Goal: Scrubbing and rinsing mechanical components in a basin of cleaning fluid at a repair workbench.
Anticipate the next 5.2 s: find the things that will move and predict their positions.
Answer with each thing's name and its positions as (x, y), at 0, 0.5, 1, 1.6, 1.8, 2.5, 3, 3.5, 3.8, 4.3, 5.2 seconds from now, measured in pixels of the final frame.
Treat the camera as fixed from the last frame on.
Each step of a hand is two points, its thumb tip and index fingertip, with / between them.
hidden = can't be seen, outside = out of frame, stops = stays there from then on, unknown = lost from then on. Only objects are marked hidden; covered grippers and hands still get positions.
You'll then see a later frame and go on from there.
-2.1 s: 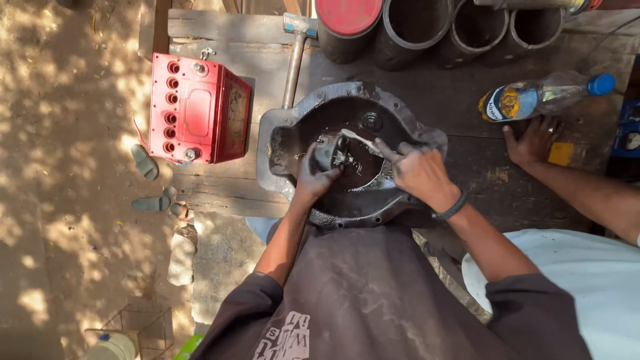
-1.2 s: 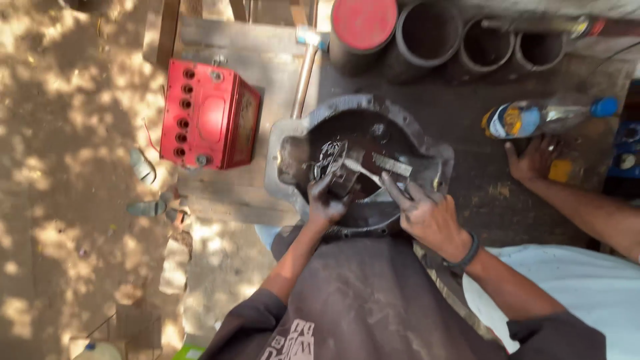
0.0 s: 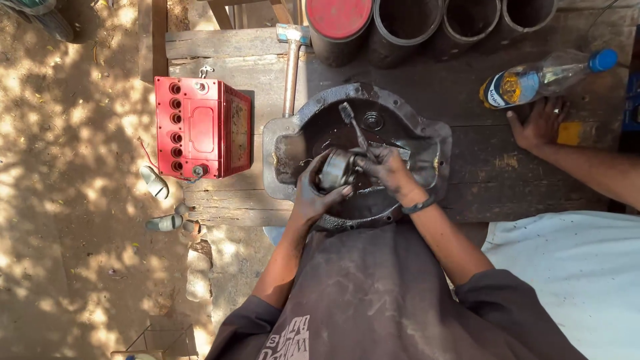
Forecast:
round metal motor end cap: (337, 170) (330, 168) (334, 166) (333, 173) (332, 165) (328, 163) (329, 174) (330, 167) (326, 153) (345, 155) (349, 161)
toothbrush: (357, 130) (358, 154) (363, 164) (362, 176) (353, 183) (365, 166) (356, 156) (365, 152) (378, 186) (393, 173) (388, 187)
left hand: (349, 189)/(335, 151) (335, 180)/(326, 151) (344, 176)/(332, 149) (340, 184)/(326, 161) (328, 183)/(316, 160) (302, 175)/(309, 143) (304, 168)/(325, 148) (305, 163)/(320, 146) (301, 152)/(308, 141) (338, 170)/(335, 166) (316, 143)/(345, 141)
right hand: (358, 161)/(352, 157) (378, 178)/(370, 156) (387, 192)/(373, 163) (389, 206)/(369, 174) (385, 208)/(366, 172) (386, 200)/(384, 164) (382, 197)/(373, 160) (379, 194)/(376, 157) (391, 220)/(386, 191) (402, 198)/(402, 174) (388, 196)/(390, 186)

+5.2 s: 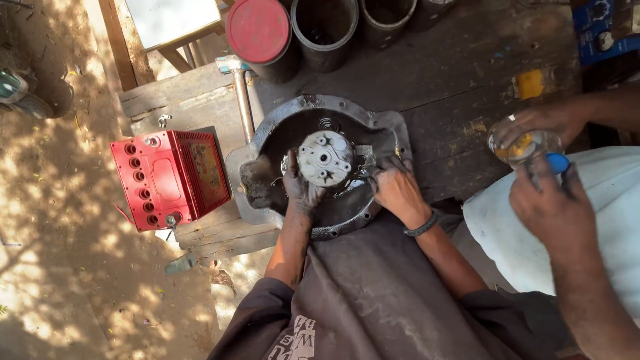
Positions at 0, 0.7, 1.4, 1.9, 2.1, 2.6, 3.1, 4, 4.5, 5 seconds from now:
round metal motor end cap: (325, 158) (336, 152) (333, 155) (332, 154) (333, 150) (338, 153) (341, 156) (338, 155) (339, 159) (330, 154)
toothbrush: (368, 172) (407, 164) (351, 159) (351, 164) (354, 162) (356, 156) (363, 174) (379, 171) (411, 165) (382, 176)
left hand: (289, 151)/(315, 141) (296, 139)/(336, 125) (304, 158)/(330, 134) (303, 156)/(328, 131) (306, 151)/(333, 130) (314, 153)/(338, 139) (315, 152)/(342, 131) (310, 151)/(341, 117) (306, 150)/(343, 135) (295, 148)/(338, 122)
right hand: (370, 180)/(370, 170) (415, 194)/(419, 170) (354, 195)/(355, 164) (356, 208)/(359, 173) (361, 211)/(361, 173) (359, 197)/(366, 193) (372, 220)/(370, 189) (404, 209)/(392, 184) (424, 198)/(425, 174) (403, 213)/(403, 197)

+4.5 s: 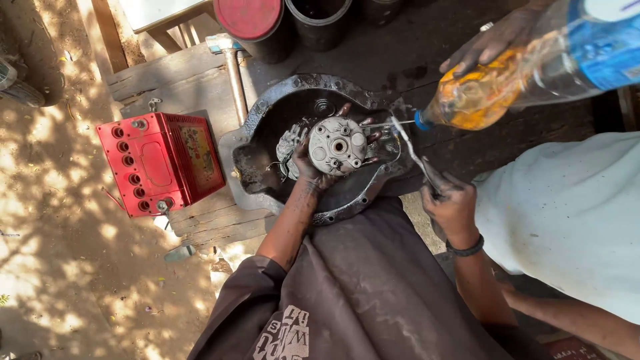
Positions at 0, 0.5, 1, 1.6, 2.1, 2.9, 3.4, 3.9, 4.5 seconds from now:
round metal motor end cap: (337, 146) (327, 141) (321, 142) (327, 139) (328, 133) (317, 132) (330, 143) (328, 145) (325, 147)
toothbrush: (411, 150) (381, 162) (365, 162) (359, 160) (356, 132) (349, 164) (355, 170) (319, 180) (340, 166)
left hand: (303, 137)/(340, 121) (290, 136)/(335, 107) (288, 139)/(319, 114) (294, 137)/(320, 116) (295, 132)/(324, 112) (287, 138)/(308, 106) (316, 151)/(319, 104) (297, 151)/(318, 115) (301, 133)/(315, 114)
right hand: (425, 184)/(425, 159) (403, 200)/(403, 183) (387, 194)/(378, 167) (377, 199)/(370, 169) (372, 192)/(367, 161) (367, 221)/(356, 174) (365, 207)/(360, 172) (348, 224)/(333, 187) (359, 215)/(349, 176)

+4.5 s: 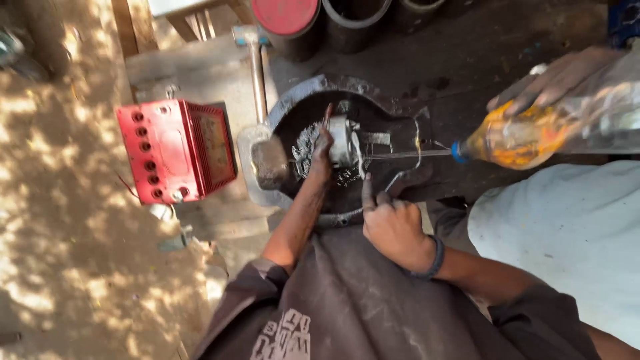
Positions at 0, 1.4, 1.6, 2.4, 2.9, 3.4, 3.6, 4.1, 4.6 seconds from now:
round metal motor end cap: (342, 141) (346, 136) (353, 133) (363, 141) (359, 155) (349, 164) (346, 166) (333, 169) (346, 153)
toothbrush: (360, 161) (438, 163) (437, 163) (432, 163) stops
left hand: (321, 124)/(335, 106) (315, 120)/(337, 124) (335, 121)/(338, 119) (330, 121)/(358, 130) (336, 128)/(346, 135) (332, 149)/(343, 134) (332, 148)/(344, 135) (326, 142)/(322, 141) (330, 141)/(336, 126)
right hand: (373, 213)/(369, 172) (440, 192)/(443, 171) (441, 193)/(445, 174) (435, 195)/(438, 178) (435, 193)/(439, 179) (434, 192)/(436, 176) (435, 192)/(436, 175) (433, 193)/(440, 184) (433, 192)/(440, 190)

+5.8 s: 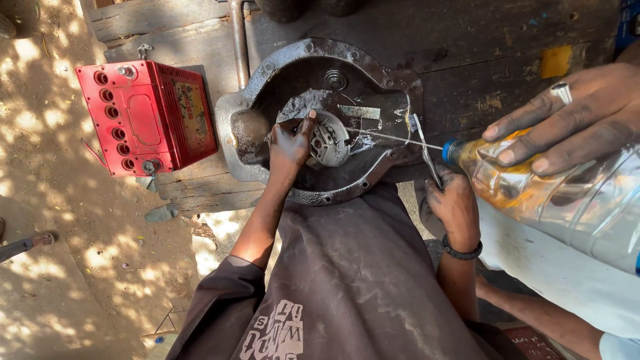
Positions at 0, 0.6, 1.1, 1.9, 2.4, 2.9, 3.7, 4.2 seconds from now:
round metal motor end cap: (325, 140) (314, 140) (316, 148) (321, 124) (320, 134) (315, 118) (280, 164) (282, 152)
toothbrush: (426, 151) (425, 147) (423, 149) (432, 146) (431, 147) (423, 169) (359, 210) (336, 199)
left hand: (314, 112)/(308, 121) (318, 124)/(290, 119) (295, 133)/(298, 128) (316, 132)/(296, 115) (306, 139)/(300, 126) (299, 142)/(305, 99) (271, 174)/(282, 160) (266, 164)/(279, 160)
right hand: (429, 180)/(432, 164) (427, 179)/(436, 170) (429, 182)/(435, 174) (436, 176)/(439, 163) (435, 175)/(439, 165) (423, 199)/(429, 190) (356, 238)/(362, 226) (334, 230)/(339, 219)

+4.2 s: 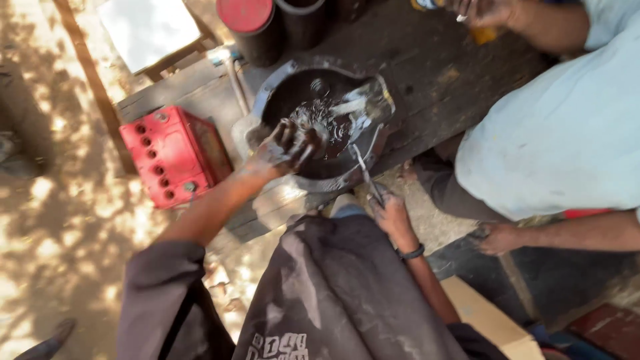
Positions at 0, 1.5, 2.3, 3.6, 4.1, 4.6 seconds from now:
round metal motor end cap: (307, 138) (287, 133) (288, 139) outside outside outside
toothbrush: (364, 171) (359, 180) (356, 188) outside outside outside
left hand: (297, 155)/(307, 143) (293, 154)/(288, 123) (294, 159)/(289, 131) outside outside outside
right hand: (372, 200)/(373, 190) (369, 204)/(370, 197) (366, 208)/(369, 200) outside outside outside

